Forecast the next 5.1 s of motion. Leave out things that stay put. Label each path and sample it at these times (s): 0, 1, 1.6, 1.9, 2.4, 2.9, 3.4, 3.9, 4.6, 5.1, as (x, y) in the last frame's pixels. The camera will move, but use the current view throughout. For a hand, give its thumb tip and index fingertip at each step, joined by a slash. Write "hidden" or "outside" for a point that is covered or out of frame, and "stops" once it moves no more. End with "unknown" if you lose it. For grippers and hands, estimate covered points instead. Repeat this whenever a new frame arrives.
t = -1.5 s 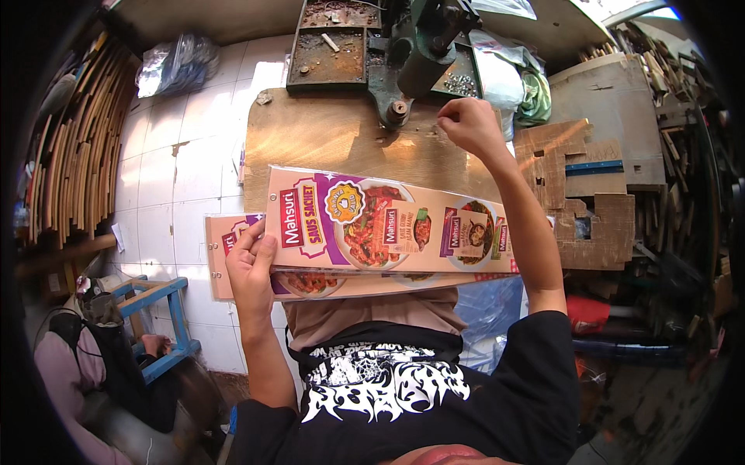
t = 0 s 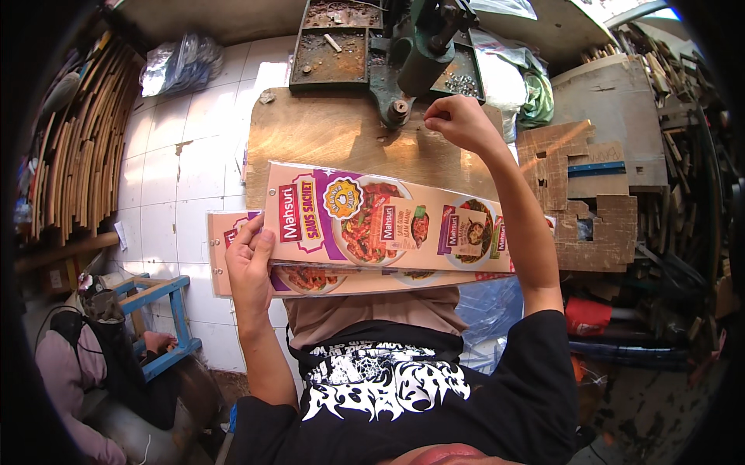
right hand: (430, 121)/(429, 118) (463, 123)/(457, 121) (463, 126)/(457, 123) (433, 130)/(432, 126) (436, 127)/(432, 127) (473, 136)/(469, 133) (476, 133)/(474, 131) (472, 124)/(462, 113) (558, 232)/(560, 227) (568, 233)/(569, 227)

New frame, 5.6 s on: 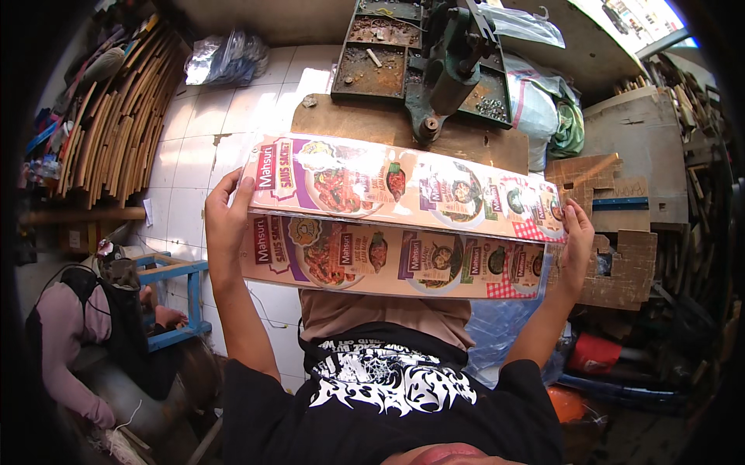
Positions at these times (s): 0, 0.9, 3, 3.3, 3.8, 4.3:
left hand: (248, 178)/(249, 171) (254, 167)/(254, 161) (238, 228)/(231, 223) (239, 230)/(234, 223) (231, 234)/(227, 226) (214, 235)/(213, 224)
right hand: (569, 207)/(567, 199) (561, 195)/(558, 189) (545, 257)/(550, 250) stops

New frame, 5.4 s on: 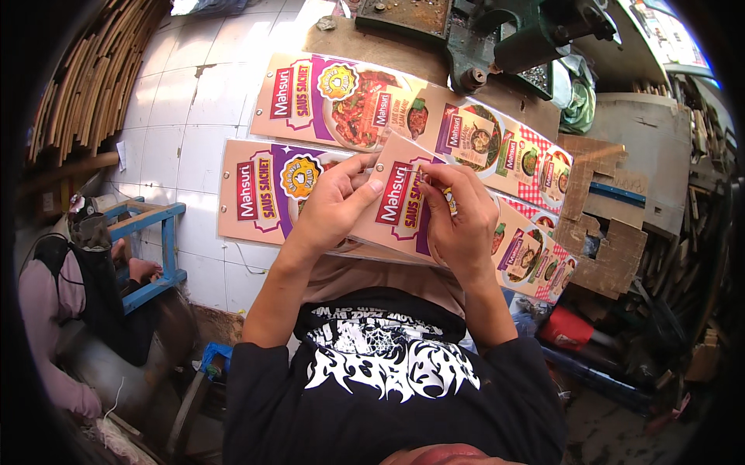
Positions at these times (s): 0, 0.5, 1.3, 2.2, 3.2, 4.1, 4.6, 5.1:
Mahsuri printed display card: (495, 232) (484, 219) (486, 213) (494, 221) (485, 214) (476, 205) (472, 206) (459, 212)
small bent metal wire tool: (424, 177) (390, 160) (390, 165) (406, 163) (388, 181) (383, 183) (378, 181) hidden
left hand: (381, 182)/(390, 160) (383, 186)/(392, 161) (382, 183)/(386, 155) (382, 184)/(390, 161) (388, 204)/(390, 167) (381, 205)/(386, 167) (377, 202)/(384, 161) (380, 200)/(381, 174)
right hand: (427, 188)/(432, 166) (406, 180)/(406, 160) (408, 187)/(399, 162) (416, 180)/(411, 160) (400, 196)/(401, 183) (396, 203)/(392, 178) (395, 207)/(385, 178) (466, 191)/(472, 177)

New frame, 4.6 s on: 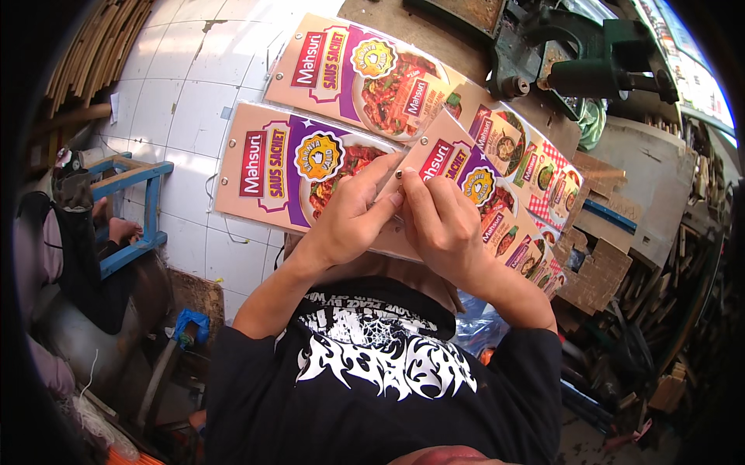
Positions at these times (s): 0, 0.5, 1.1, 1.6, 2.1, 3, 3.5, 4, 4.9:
Mahsuri printed display card: (497, 217) (481, 219) (487, 225) (491, 227) (482, 222) (460, 217) (476, 228) (484, 226) (506, 233)
left hand: (399, 195)/(411, 152) (404, 195)/(406, 165) (392, 188)/(386, 170) (387, 183)/(379, 169) (392, 185)/(381, 172) (339, 147)/(338, 118) (365, 204)/(364, 164) (378, 198)/(383, 174) (384, 192)/(389, 164)
right hand: (416, 203)/(413, 171) (492, 200)/(503, 188) (496, 222)/(505, 206) (573, 259)/(574, 257) (558, 286)/(553, 284) (557, 282)/(552, 279) (558, 279)/(553, 276) (570, 284)/(569, 283) (425, 199)/(431, 187)

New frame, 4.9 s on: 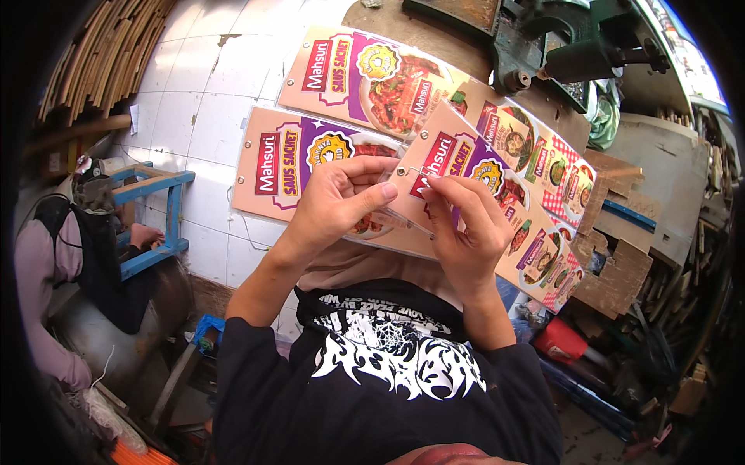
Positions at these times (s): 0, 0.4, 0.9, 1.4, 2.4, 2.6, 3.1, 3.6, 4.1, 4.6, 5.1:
Mahsuri printed display card: (516, 226) (512, 218) (511, 217) (510, 219) (514, 232) (498, 221) (505, 226) (494, 204) (471, 127) (468, 122) (468, 122)
stack of Mahsuri display cards: (378, 224) (378, 224) (378, 224) (378, 224) (378, 224) (378, 224) (378, 224) (378, 224) (378, 224) (378, 224) (411, 205)
left hand: (392, 188)/(398, 163) (394, 188)/(401, 163) (394, 187)/(399, 164) (394, 186)/(402, 168) (392, 191)/(402, 169) (385, 191)/(396, 171) (377, 176)/(384, 161) (317, 154)/(322, 136) (269, 76)/(269, 68) (255, 96)/(246, 81) (261, 126)/(263, 115)
right hand: (432, 193)/(436, 180) (432, 195)/(429, 172) (432, 190)/(434, 168) (425, 193)/(430, 168) (431, 196)/(429, 169) (490, 190)/(502, 164) (578, 294)/(584, 292) (589, 281)/(594, 281) (601, 209)/(607, 205) (590, 233)/(596, 230) (566, 257)/(572, 251)

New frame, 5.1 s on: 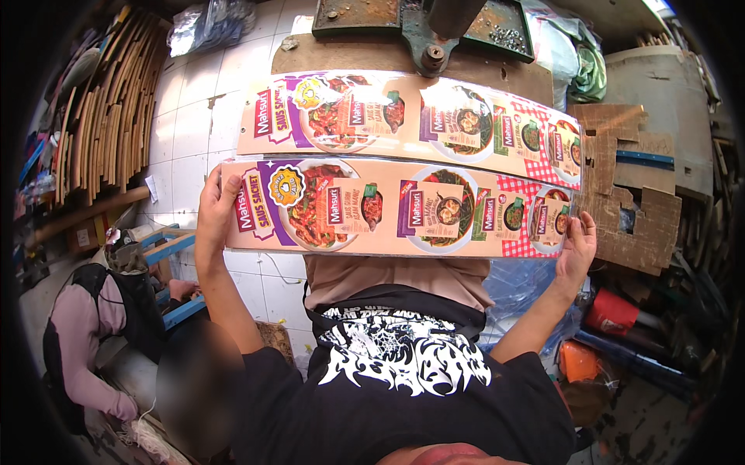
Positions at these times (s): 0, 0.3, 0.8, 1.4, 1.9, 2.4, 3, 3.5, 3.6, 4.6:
stack of Mahsuri display cards: (387, 208) (389, 220) (388, 206) (366, 236) stops
Mahsuri printed display card: (387, 206) (389, 216) (388, 204) (388, 205) (387, 205) (387, 210) (435, 215) (479, 207) (479, 206) (459, 198)
left hand: (236, 174)/(241, 164) (236, 180)/(239, 169) (235, 172)/(237, 159) (222, 198)/(217, 191) (205, 197)/(213, 186) (207, 193)/(221, 179) (256, 177)/(273, 163) (338, 164)/(346, 148) (340, 166)/(349, 147) (344, 171)/(352, 144)
right hand: (576, 220)/(583, 212) (580, 230)/(585, 222) (580, 219)/(585, 213) (581, 217)/(587, 214) (581, 219)/(586, 216) (550, 198)/(553, 186) (420, 171)/(428, 154) (594, 157)/(603, 146) (559, 157)/(575, 140) (365, 164)/(355, 142)

